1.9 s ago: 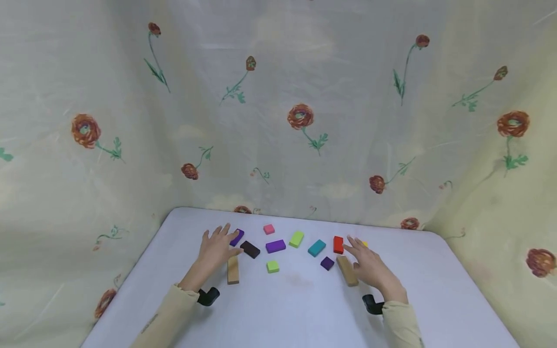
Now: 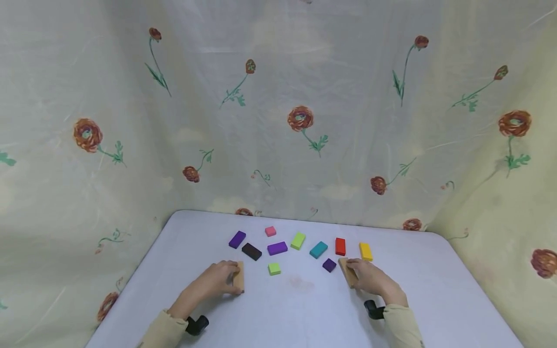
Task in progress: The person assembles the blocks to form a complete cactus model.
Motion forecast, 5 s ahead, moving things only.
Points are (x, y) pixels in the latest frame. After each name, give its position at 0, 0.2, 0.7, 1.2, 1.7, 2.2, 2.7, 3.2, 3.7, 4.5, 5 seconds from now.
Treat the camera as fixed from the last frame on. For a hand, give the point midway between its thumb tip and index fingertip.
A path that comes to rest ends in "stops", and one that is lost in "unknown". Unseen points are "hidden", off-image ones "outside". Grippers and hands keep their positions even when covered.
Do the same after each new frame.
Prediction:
long plain wooden block: (239, 276) (243, 280) (268, 295) (290, 297) (297, 294) (298, 300) (300, 307) stops
long plain wooden block: (348, 273) (349, 273) (348, 273) (348, 272) (347, 273) (347, 273) (347, 273) (347, 272) (347, 272) (348, 271) (335, 262)
left hand: (250, 276) (253, 280) (275, 294) (297, 295) (303, 292) (305, 301) (306, 308) stops
right hand: (351, 270) (350, 269) (350, 269) (350, 269) (349, 269) (350, 269) (349, 268) (349, 268) (347, 264) (348, 261) (337, 254)

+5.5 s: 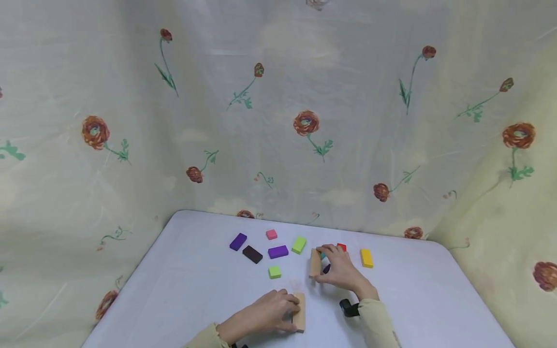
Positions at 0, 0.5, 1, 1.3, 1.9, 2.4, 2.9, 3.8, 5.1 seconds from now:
long plain wooden block: (315, 264) (302, 271) (302, 271) (302, 272) (301, 273) (300, 277) stops
right hand: (317, 257) (306, 264) (307, 261) (308, 261) (306, 264) (304, 266) (304, 269) (312, 263) (335, 265)

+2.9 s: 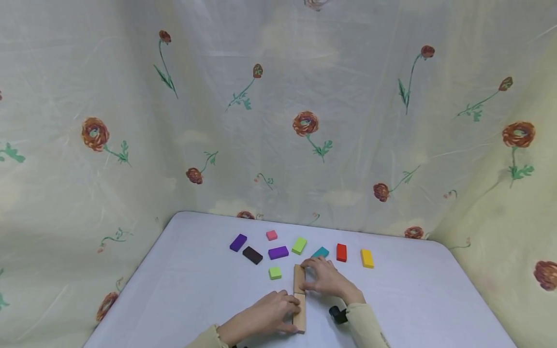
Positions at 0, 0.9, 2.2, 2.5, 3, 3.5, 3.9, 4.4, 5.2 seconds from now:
small dark purple block: (329, 271) (329, 271) (329, 271) (330, 270) (330, 271) (324, 266) (315, 257) (304, 258) (301, 259)
right hand: (304, 269) (313, 264) (335, 265) (335, 266) (335, 266) (329, 260) (320, 253) (309, 252) (307, 253)

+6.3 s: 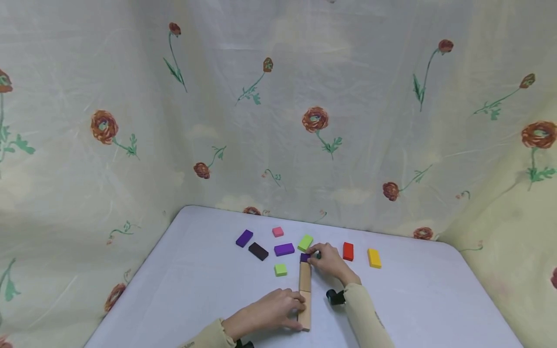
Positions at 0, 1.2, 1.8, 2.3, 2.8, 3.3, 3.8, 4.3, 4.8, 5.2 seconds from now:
teal block: (319, 255) (319, 255) (327, 252) (328, 253) (331, 261) (336, 272) stops
right hand: (311, 252) (331, 243) (330, 246) (330, 249) (331, 256) (340, 267) (340, 267) (341, 260) (340, 267) (338, 267)

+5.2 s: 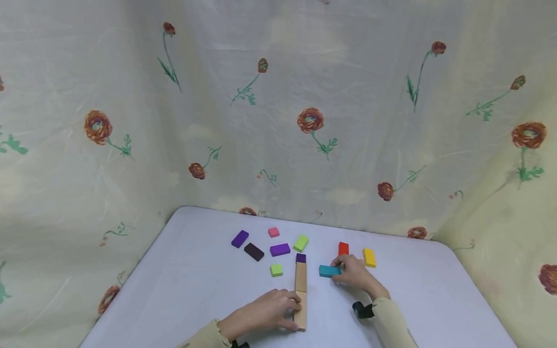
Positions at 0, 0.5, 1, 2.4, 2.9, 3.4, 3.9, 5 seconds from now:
teal block: (330, 272) (319, 271) stops
yellow block: (369, 257) (369, 257) (369, 257) (369, 257) (369, 257) (369, 257) (366, 260) (336, 262)
right hand: (334, 267) (324, 266) (320, 266) (349, 248) (366, 245) (369, 251) (367, 255) (339, 256)

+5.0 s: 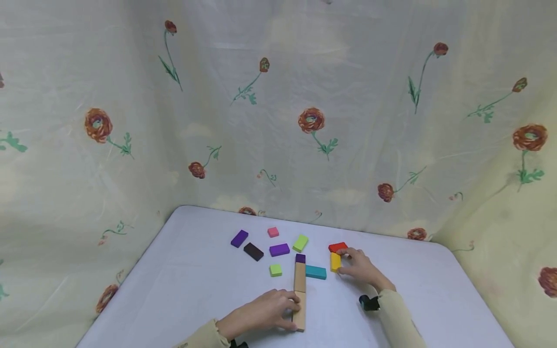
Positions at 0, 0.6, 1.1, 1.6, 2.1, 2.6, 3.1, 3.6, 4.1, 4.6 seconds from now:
right hand: (339, 256) (331, 250) (329, 253) (329, 255) (329, 253) (339, 240) (340, 238) (341, 239) (343, 241) (343, 248)

